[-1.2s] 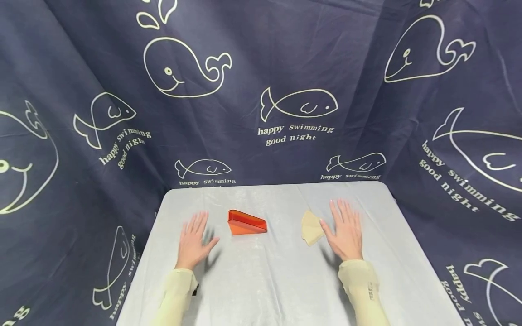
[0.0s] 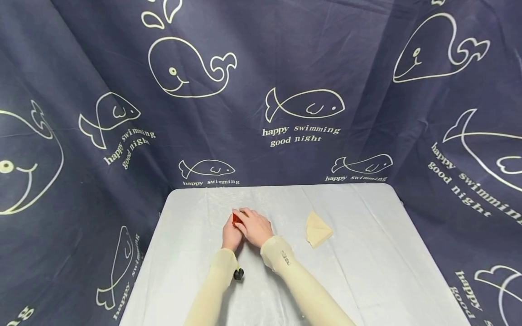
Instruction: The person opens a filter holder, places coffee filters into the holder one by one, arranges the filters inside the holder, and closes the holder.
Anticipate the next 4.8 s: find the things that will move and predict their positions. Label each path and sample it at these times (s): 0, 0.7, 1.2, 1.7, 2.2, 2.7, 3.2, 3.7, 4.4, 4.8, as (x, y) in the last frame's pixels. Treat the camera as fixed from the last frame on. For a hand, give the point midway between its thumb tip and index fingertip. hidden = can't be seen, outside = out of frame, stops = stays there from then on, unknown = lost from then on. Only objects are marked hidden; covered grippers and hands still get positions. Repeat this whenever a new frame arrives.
orange filter holder with amber hinged lid: (239, 220) (242, 225) (248, 226) (252, 226) stops
right hand: (239, 217) (241, 218) (251, 214) (269, 209) (286, 209) (297, 212) (299, 209) (328, 219) (329, 227) (330, 227)

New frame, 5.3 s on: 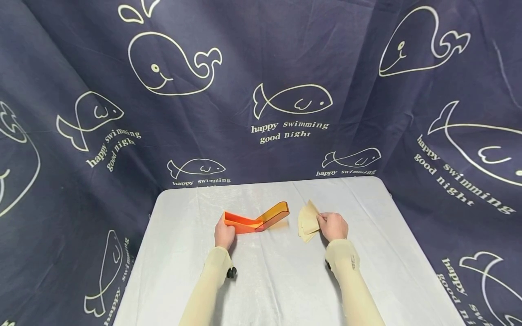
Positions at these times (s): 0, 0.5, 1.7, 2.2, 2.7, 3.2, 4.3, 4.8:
orange filter holder with amber hinged lid: (245, 225) (245, 224) (234, 224) stops
beige paper coffee filter: (309, 219) (311, 211) (295, 193) (272, 197) (270, 200) (268, 204) (267, 204) (264, 205)
left hand: (235, 224) (235, 224) (233, 213) (270, 208) (264, 213) (264, 211) (266, 209) (261, 211)
right hand: (324, 216) (325, 210) (309, 195) (285, 199) (282, 195) (284, 192) (283, 196) (281, 200)

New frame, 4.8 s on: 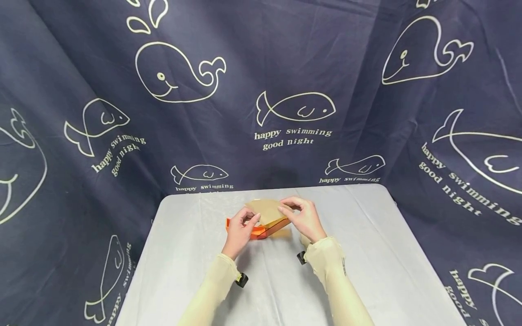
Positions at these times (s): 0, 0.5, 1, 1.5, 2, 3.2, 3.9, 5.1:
beige paper coffee filter: (266, 211) (267, 211) (268, 213) (267, 212) (257, 212) (243, 225) stops
left hand: (264, 218) (264, 217) (263, 216) (256, 213) (231, 219) (238, 229) (239, 228) (234, 226)
right hand: (283, 206) (279, 208) (280, 210) (278, 210) (268, 212) (252, 225) (251, 232) (253, 231)

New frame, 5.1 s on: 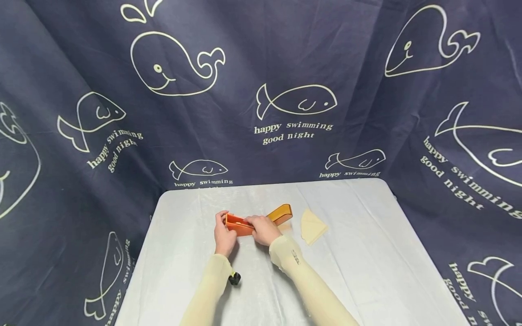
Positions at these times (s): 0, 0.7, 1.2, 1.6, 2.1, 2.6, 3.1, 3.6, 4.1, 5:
beige paper coffee filter: (312, 226) (312, 226) (312, 226) (312, 225) (310, 224) (310, 225) (312, 222) (314, 216) (311, 206) (293, 209)
left hand: (234, 222) (258, 217) (294, 236) (301, 247) (301, 249) (299, 248) (299, 245) (296, 239) (288, 228) (287, 210)
right hand: (253, 226) (291, 197) (318, 205) (321, 223) (323, 223) (325, 223) (325, 220) (326, 215) (324, 205) (306, 208)

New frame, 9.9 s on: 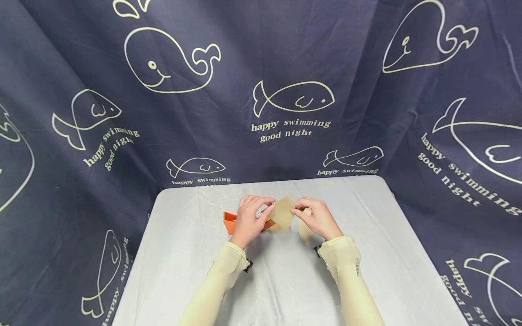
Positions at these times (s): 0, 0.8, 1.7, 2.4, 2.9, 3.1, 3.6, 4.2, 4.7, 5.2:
beige paper coffee filter: (282, 213) (280, 213) (279, 212) (278, 211) (267, 205) (258, 203) (241, 209) (240, 215) (240, 219) (241, 220)
left hand: (279, 205) (277, 205) (277, 204) (273, 205) (241, 204) (231, 208) (232, 216) (234, 220) stops
right hand: (296, 211) (295, 213) (296, 214) (294, 211) (283, 205) (273, 203) (255, 209) (253, 214) (251, 219) (254, 221)

